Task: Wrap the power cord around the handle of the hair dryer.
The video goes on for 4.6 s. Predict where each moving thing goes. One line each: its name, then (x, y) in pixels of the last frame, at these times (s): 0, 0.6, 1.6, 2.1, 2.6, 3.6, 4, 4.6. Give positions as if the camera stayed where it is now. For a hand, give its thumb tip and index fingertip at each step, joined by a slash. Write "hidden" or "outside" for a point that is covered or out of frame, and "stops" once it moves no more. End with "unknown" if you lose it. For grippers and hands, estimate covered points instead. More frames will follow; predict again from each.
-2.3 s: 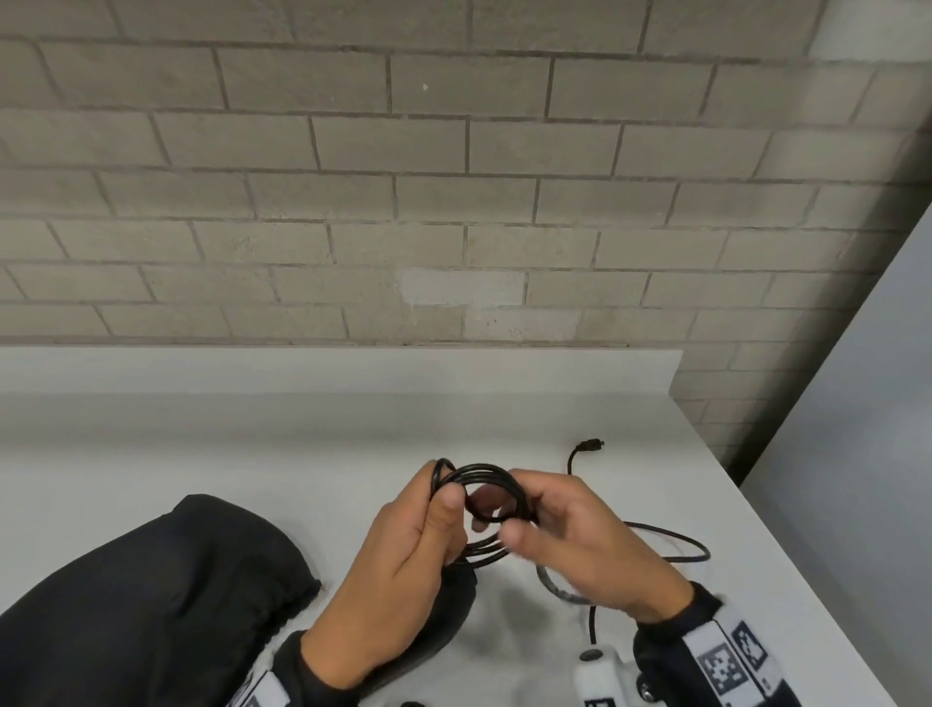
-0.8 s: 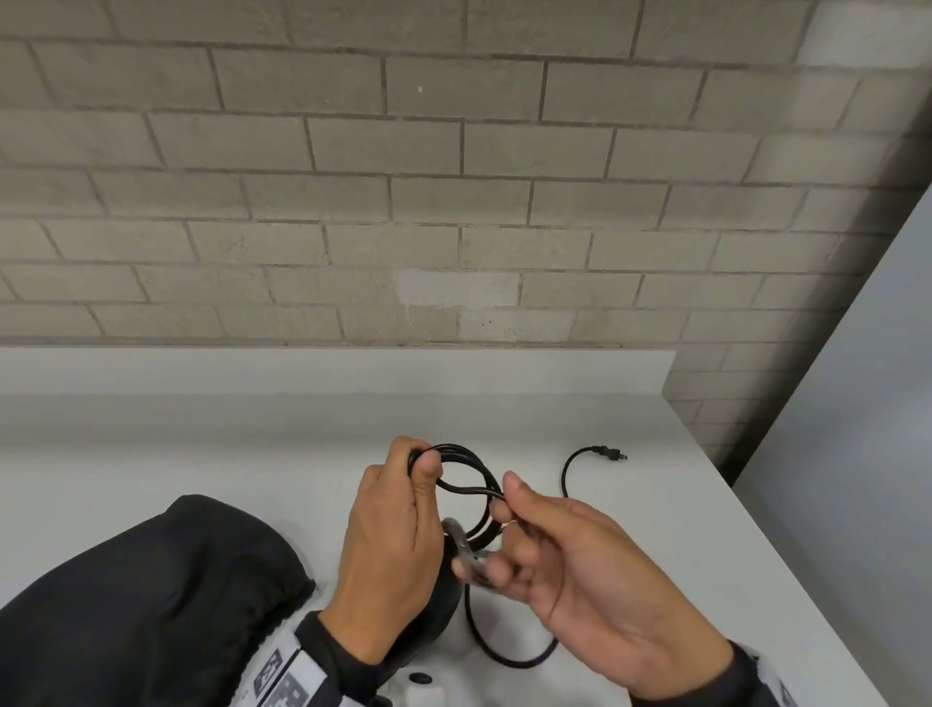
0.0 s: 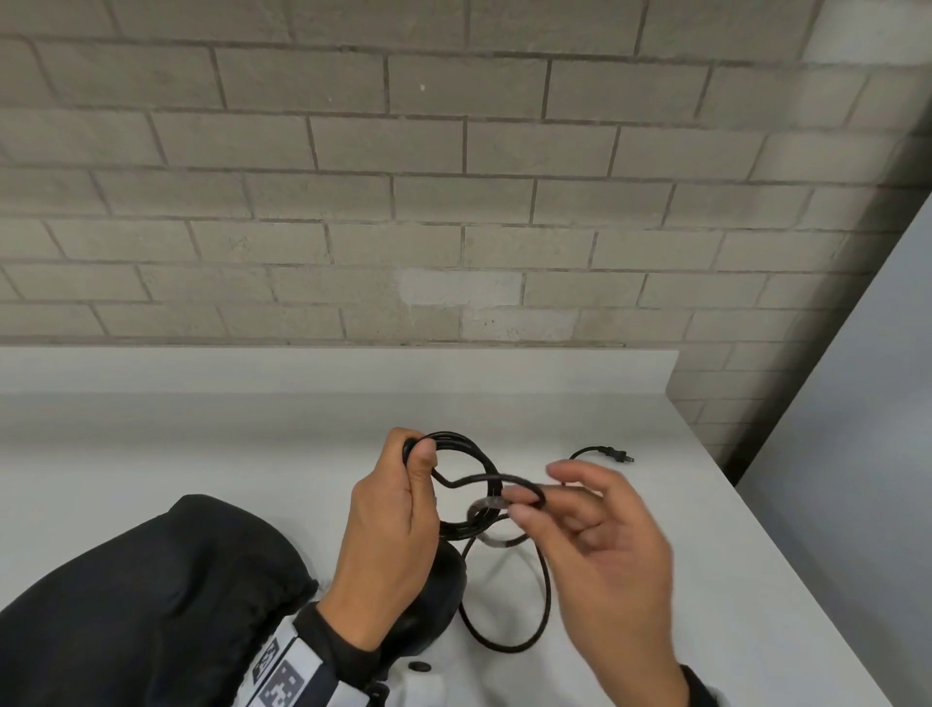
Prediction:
black power cord: (472, 496) (476, 490) (449, 490) (464, 492) (469, 494) (476, 485) (449, 481) (412, 471)
black hair dryer: (427, 605) (438, 601) (411, 599) (419, 592) (428, 600) (456, 587) (426, 561) (380, 569)
left hand: (431, 448)/(443, 472) (441, 436)/(449, 460) (406, 436)/(419, 457) (432, 443)/(440, 467) (439, 447)/(445, 468) (461, 441)/(461, 463) (416, 426)/(427, 447) (380, 429)/(391, 451)
right hand: (516, 514)/(546, 482) (525, 529)/(488, 513) (496, 561)/(496, 600) outside/(637, 636) (501, 522)/(490, 531) (456, 537)/(462, 517) (507, 588)/(503, 593) unknown

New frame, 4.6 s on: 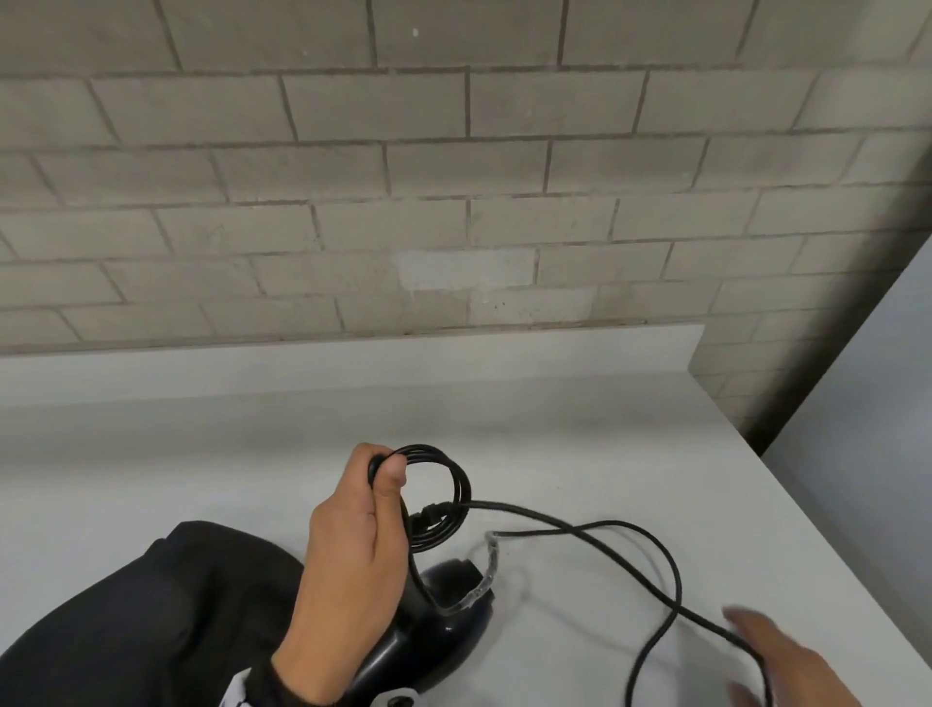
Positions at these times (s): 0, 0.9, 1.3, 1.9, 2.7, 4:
black power cord: (441, 510) (452, 493) (440, 499) (480, 514) (518, 541) (519, 548)
black hair dryer: (415, 638) (433, 634) (425, 637) (446, 663) (472, 672) (467, 687)
left hand: (400, 464)/(415, 485) (406, 452)/(417, 476) (389, 449)/(405, 475) (441, 467)/(453, 497) (510, 530)/(484, 505) (471, 504)/(494, 516)

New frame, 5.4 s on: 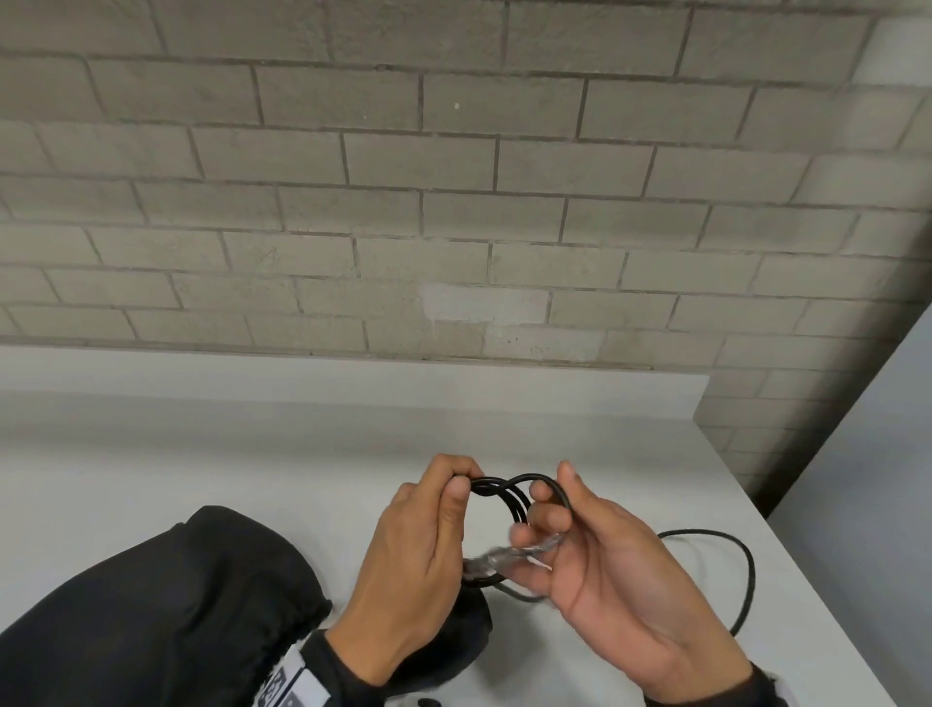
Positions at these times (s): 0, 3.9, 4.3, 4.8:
black power cord: (502, 532) (444, 514) (440, 511) (452, 519)
black hair dryer: (441, 646) (412, 621) (410, 622) (415, 633)
left hand: (462, 485)/(487, 487) (416, 475)/(422, 490) (402, 468)/(418, 486) (420, 478)/(431, 498)
right hand: (557, 457)/(533, 493) (512, 626)/(509, 601) (496, 559)/(479, 587) (564, 617)/(560, 561)

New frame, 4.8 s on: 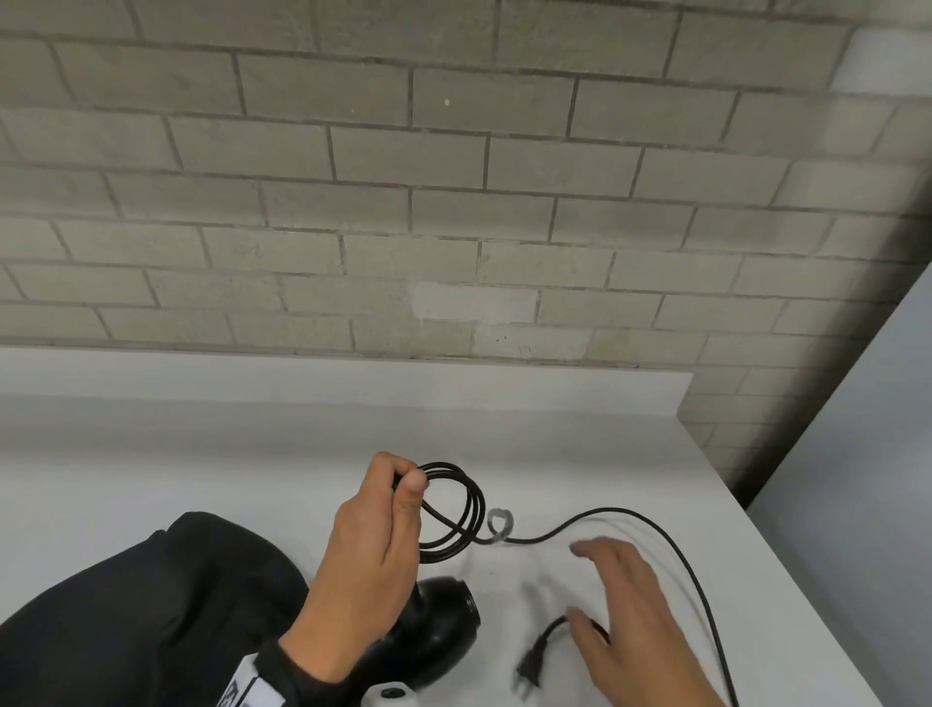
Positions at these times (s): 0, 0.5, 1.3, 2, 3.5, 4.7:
black power cord: (451, 522) (460, 524) (503, 554) (489, 554) (481, 538) (479, 534)
black hair dryer: (417, 638) (423, 641) (454, 671) (435, 659) (447, 655) (434, 661)
left hand: (419, 481)/(429, 500) (434, 485)/(440, 500) (494, 531)/(483, 556) (451, 511)/(461, 529) (461, 484)/(448, 489) (452, 484)/(445, 504)
right hand: (560, 614)/(555, 559) (490, 569)/(502, 569) (478, 468)/(478, 469) (477, 568)/(469, 547) (479, 533)/(485, 561) (452, 622)/(467, 607)

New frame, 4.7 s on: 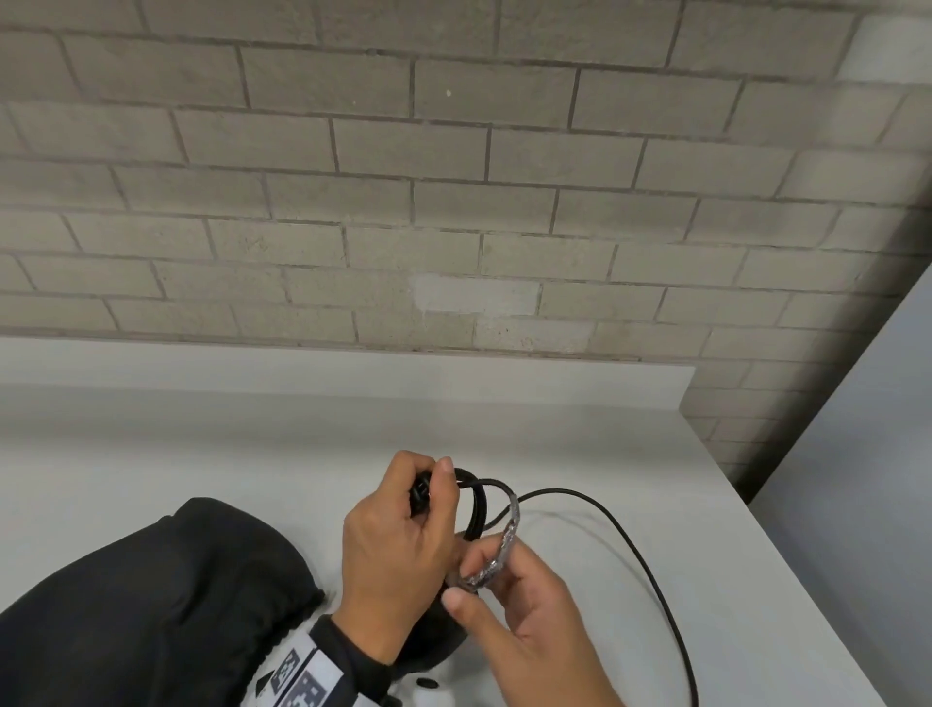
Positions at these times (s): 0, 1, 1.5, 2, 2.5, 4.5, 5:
black power cord: (475, 518) (472, 534) (459, 537) (466, 533) (469, 520) (455, 504) (436, 496)
black hair dryer: (428, 638) (424, 628) (421, 633) (429, 632) (436, 629) (420, 627) (414, 608)
left hand: (448, 468)/(442, 489) (464, 486)/(453, 494) (459, 495)/(450, 491) (453, 510)/(459, 476) (441, 490)/(439, 456) (448, 472)/(432, 467) (418, 463)/(406, 459)
right hand: (448, 602)/(462, 587) (590, 588)/(604, 537) (473, 532)/(458, 511) (463, 512)/(459, 508) (515, 554)/(515, 548) (448, 572)/(431, 580) unknown

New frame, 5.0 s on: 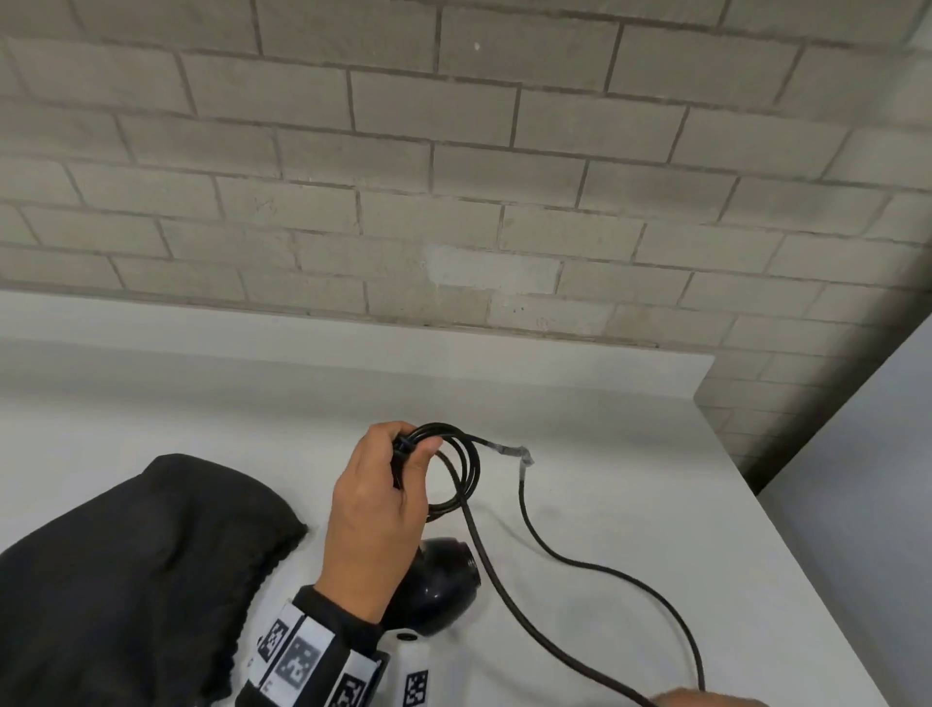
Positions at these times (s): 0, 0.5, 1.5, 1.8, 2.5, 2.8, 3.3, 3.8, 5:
black power cord: (449, 478) (460, 485) (468, 490) (469, 482) (502, 519) (494, 518) (477, 504) (479, 503) (502, 512)
black hair dryer: (422, 592) (427, 599) (429, 608) (427, 606) (428, 627) (428, 628) (423, 623) (427, 633) (432, 622)
left hand: (431, 444)/(419, 438) (451, 456)/(439, 452) (457, 466)/(445, 456) (444, 457)/(438, 453) (481, 488)/(474, 486) (463, 486)/(453, 453) (441, 471)/(442, 464) (464, 482)/(465, 468) (472, 462)/(476, 458)

